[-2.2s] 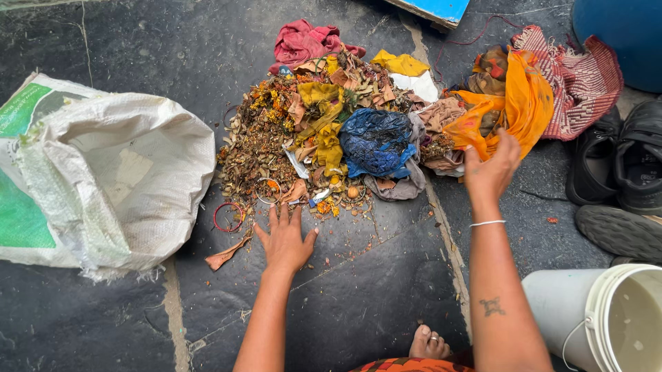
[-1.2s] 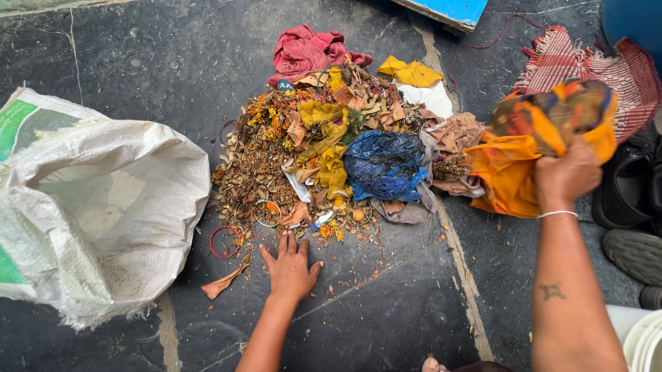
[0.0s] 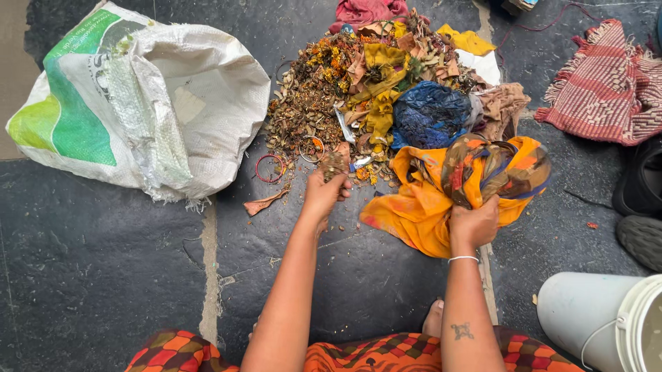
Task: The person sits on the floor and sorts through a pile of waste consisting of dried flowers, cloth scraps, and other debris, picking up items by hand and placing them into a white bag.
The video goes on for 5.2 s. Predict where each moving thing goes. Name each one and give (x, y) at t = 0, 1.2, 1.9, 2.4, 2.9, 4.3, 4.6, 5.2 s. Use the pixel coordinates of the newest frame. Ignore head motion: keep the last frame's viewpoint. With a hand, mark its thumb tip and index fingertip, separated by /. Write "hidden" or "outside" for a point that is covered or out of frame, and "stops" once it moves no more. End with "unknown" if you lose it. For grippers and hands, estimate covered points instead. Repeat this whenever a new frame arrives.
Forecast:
orange patterned cloth: (460, 191) (470, 197) (468, 199) (461, 200) (511, 171) (393, 206) (423, 218) (381, 201)
left hand: (346, 173)/(347, 173) (158, 145)/(170, 100) (220, 152)/(218, 96) (293, 193)/(307, 145) (397, 266)/(406, 216) (348, 168)/(353, 145) (348, 169)/(361, 164) (331, 149)/(354, 142)
right hand: (462, 203)/(488, 199) (381, 181)/(370, 178) (395, 178)/(444, 144) (454, 205)/(497, 193) (505, 190)/(516, 177) (413, 210)/(406, 193) (409, 202)/(400, 186) (395, 200)/(384, 188)

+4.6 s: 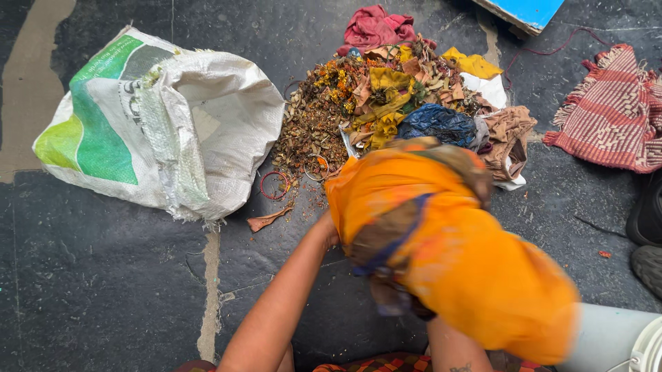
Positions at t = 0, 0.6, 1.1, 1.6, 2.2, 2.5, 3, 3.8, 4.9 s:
orange patterned cloth: (434, 243) (391, 224) (404, 185) (330, 114) hidden hidden hidden hidden hidden
blue crumpled cloth: (439, 125) (439, 125) (439, 125) (439, 125) (439, 125) (439, 125) (439, 125) (432, 147) (294, 157)
white woven sack with green print: (165, 126) (165, 126) (165, 126) (153, 117) (161, 127) (139, 135) (145, 131) (167, 139) (167, 139)
left hand: (359, 191)/(372, 186) (343, 172)/(366, 165) (313, 174)/(312, 140) (197, 144)/(200, 104) (248, 173)/(264, 129) (196, 156)/(192, 102) (188, 118)/(157, 53) (331, 176)/(355, 143) (298, 172)/(297, 168)
right hand: (421, 228)/(411, 210) (407, 225)/(395, 211) (415, 175)/(405, 157) (315, 140)/(304, 125) (215, 164)/(207, 159) (208, 164)/(202, 160) (249, 214)/(254, 203) (436, 164)/(472, 118) (369, 200)/(370, 193)

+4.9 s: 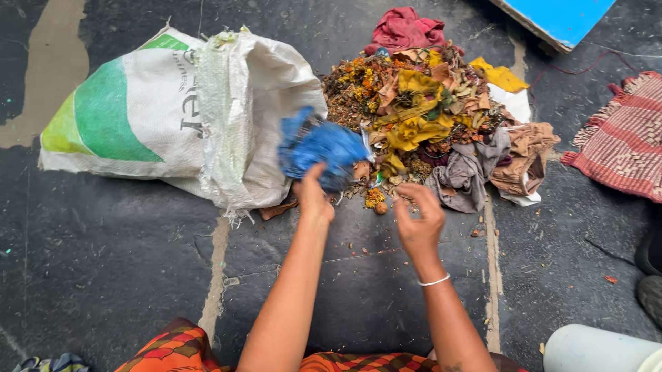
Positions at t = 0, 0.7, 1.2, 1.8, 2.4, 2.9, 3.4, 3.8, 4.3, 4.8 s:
blue crumpled cloth: (321, 150) (256, 153) stops
grey cloth: (465, 174) (470, 164) (443, 170) (395, 192) (393, 184) (380, 162) (399, 173) (396, 172) (297, 135) hidden
white woven sack with green print: (186, 119) (186, 119) (186, 119) (186, 119) (186, 119) (186, 119) (186, 119) (186, 119) (196, 119) (204, 120)
left hand: (321, 166)/(318, 162) (343, 164)/(342, 160) (391, 172)/(389, 164) (390, 173)/(388, 157) (353, 147)/(332, 122) (395, 218)/(394, 182) (377, 213)/(356, 155) (384, 190)/(379, 179) (256, 146)/(268, 120) (302, 139)/(291, 95)
right hand: (398, 198)/(399, 191) (450, 200)/(472, 185) (447, 178)/(449, 179) (429, 181)/(429, 170) (403, 184)/(404, 172) (406, 178)/(411, 174) (425, 171)/(420, 146) (396, 188)/(403, 165) (296, 146)/(301, 137) (394, 159)/(392, 154)

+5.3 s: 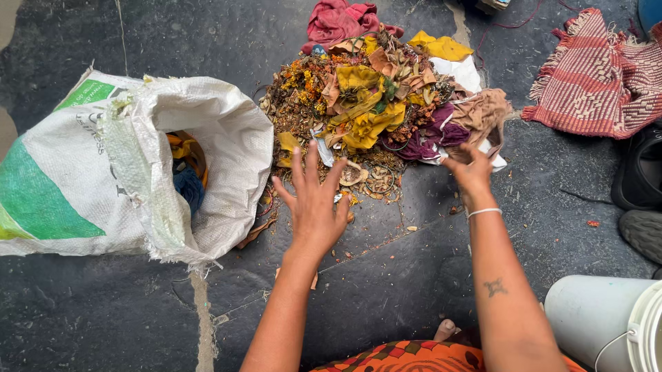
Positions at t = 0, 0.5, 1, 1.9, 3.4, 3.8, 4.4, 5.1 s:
tan cloth: (481, 122) (407, 176) (359, 183) (347, 188) (179, 159) stops
dark purple cloth: (430, 134) (430, 134) (430, 134) (430, 134) (459, 90) (433, 116) (368, 187) (186, 161)
left hand: (347, 199)/(344, 162) (376, 222)/(359, 180) (349, 192)/(343, 165) (360, 217)/(335, 159) (298, 174)/(282, 159) (316, 173)/(304, 157) (349, 179)/(368, 168) (164, 154)/(166, 154)
right hand: (443, 162)/(459, 146) (372, 197)/(380, 197) (383, 171)/(388, 167) (353, 195)/(357, 190) (502, 94)/(493, 66) (502, 114)/(486, 79) (388, 168)/(379, 150) (388, 165)/(376, 155)

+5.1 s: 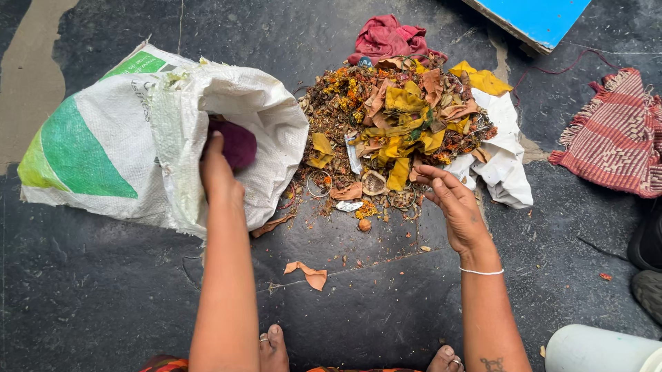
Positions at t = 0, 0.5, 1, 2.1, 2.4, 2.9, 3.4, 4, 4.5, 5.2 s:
dark purple cloth: (234, 144) (258, 148) stops
white cloth: (499, 148) (499, 148) (500, 135) (566, 74) (562, 97) (462, 146) (432, 201) (381, 136) (408, 189) (258, 184)
white woven sack with green print: (165, 139) (165, 139) (165, 139) (165, 139) (165, 139) (165, 139) (165, 139) (165, 139) (165, 139) (170, 126)
left hand: (219, 133)/(218, 133) (341, 172)/(294, 143) (362, 185)/(330, 153) (394, 181)/(361, 145) (428, 205)/(374, 140) (391, 158)/(402, 139) (432, 214)/(421, 138) (358, 135)/(336, 115) (380, 204)/(391, 148) (234, 165)/(249, 115)
right hand: (434, 180)/(422, 169) (470, 173)/(473, 165) (505, 151)/(529, 160) (624, 70)/(637, 40) (630, 80)/(645, 51) (532, 138)/(537, 115) (438, 159)/(421, 141) (468, 165)/(440, 156) (410, 168)/(409, 143) (268, 178)/(274, 170)

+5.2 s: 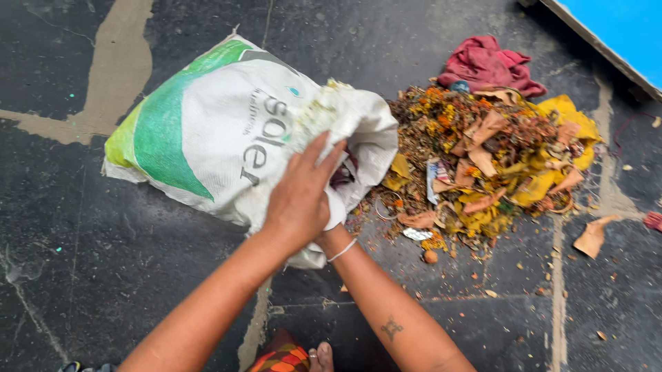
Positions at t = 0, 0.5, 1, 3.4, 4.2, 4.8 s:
white cloth: (333, 210) hidden hidden (299, 189) stops
white woven sack with green print: (253, 139) (249, 133) (249, 123) (248, 164) stops
pile of dried flowers and scraps: (484, 160) (484, 160) (484, 160) (484, 160) (484, 160) (502, 157)
left hand: (315, 190)/(342, 142) (322, 202)/(350, 145) (322, 197)/(349, 139) outside (402, 244)/(354, 216) (452, 221)/(425, 169)
right hand: (327, 193)/(331, 184) (297, 199)/(297, 194) (297, 198)/(294, 190) (466, 293)/(487, 274) (512, 286)/(553, 293) (465, 205)/(507, 195)

